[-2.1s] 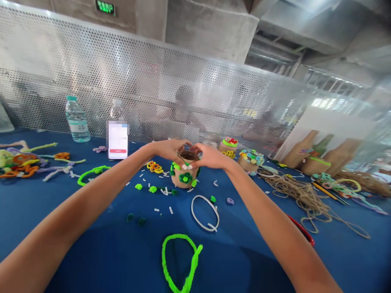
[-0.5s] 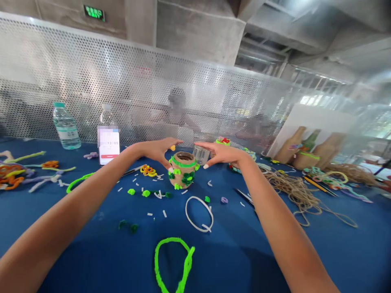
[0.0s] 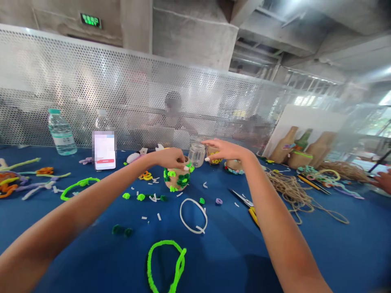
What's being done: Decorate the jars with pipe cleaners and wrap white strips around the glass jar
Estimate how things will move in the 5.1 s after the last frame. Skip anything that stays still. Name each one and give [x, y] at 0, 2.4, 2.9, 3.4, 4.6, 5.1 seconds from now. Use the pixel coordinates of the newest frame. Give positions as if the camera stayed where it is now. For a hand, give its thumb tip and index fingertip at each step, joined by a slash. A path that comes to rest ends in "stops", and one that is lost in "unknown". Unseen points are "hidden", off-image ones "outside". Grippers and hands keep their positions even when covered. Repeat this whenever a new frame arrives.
twine-wrapped jar with light blue flowers: [235, 166] [241, 151] [242, 162] stops
clear glass jar: [196, 155] [196, 155] [196, 155] [197, 156] [124, 277] [135, 243]
bright green pipe cleaner loop: [166, 265] [166, 265] [156, 238] [167, 170] [163, 172] [163, 172]
right hand: [207, 158]/[200, 142] [247, 152]/[249, 147] [242, 153]/[245, 148] [194, 150]/[197, 149] [126, 279]/[150, 228] [126, 284]/[154, 197]

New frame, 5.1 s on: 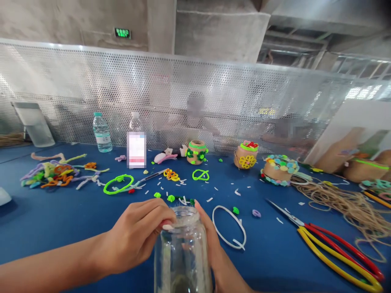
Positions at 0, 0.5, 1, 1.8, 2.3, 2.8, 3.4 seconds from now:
clear glass jar: [183, 254] [189, 253] [183, 256] [185, 255] [185, 256] [180, 267] [187, 261]
left hand: [162, 216]/[173, 227] [163, 239]/[189, 220] [154, 217]/[173, 220] [157, 225]/[168, 217] [159, 228]/[169, 220] [177, 255]/[181, 234] [159, 241]/[172, 234]
right hand: outside/[191, 203] outside/[193, 206] [176, 285]/[177, 220] outside/[205, 215] outside/[202, 215] unknown

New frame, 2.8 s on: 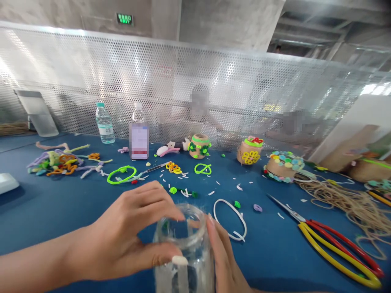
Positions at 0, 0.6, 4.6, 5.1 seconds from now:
clear glass jar: [184, 255] [190, 250] [199, 262] [205, 240]
tangled bundle of jute twine: [348, 201] [348, 201] [236, 194] [241, 188]
left hand: [181, 243]/[185, 224] [163, 229]/[175, 223] [187, 229]/[203, 209] [202, 256]/[196, 234]

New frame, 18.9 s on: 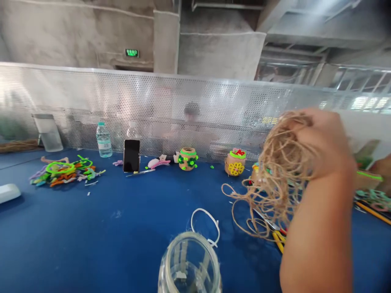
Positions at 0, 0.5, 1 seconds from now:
tangled bundle of jute twine: [280, 175] [245, 173] [256, 177]
right hand: [284, 124]/[281, 122] [257, 110]/[261, 108] [279, 105]/[282, 108]

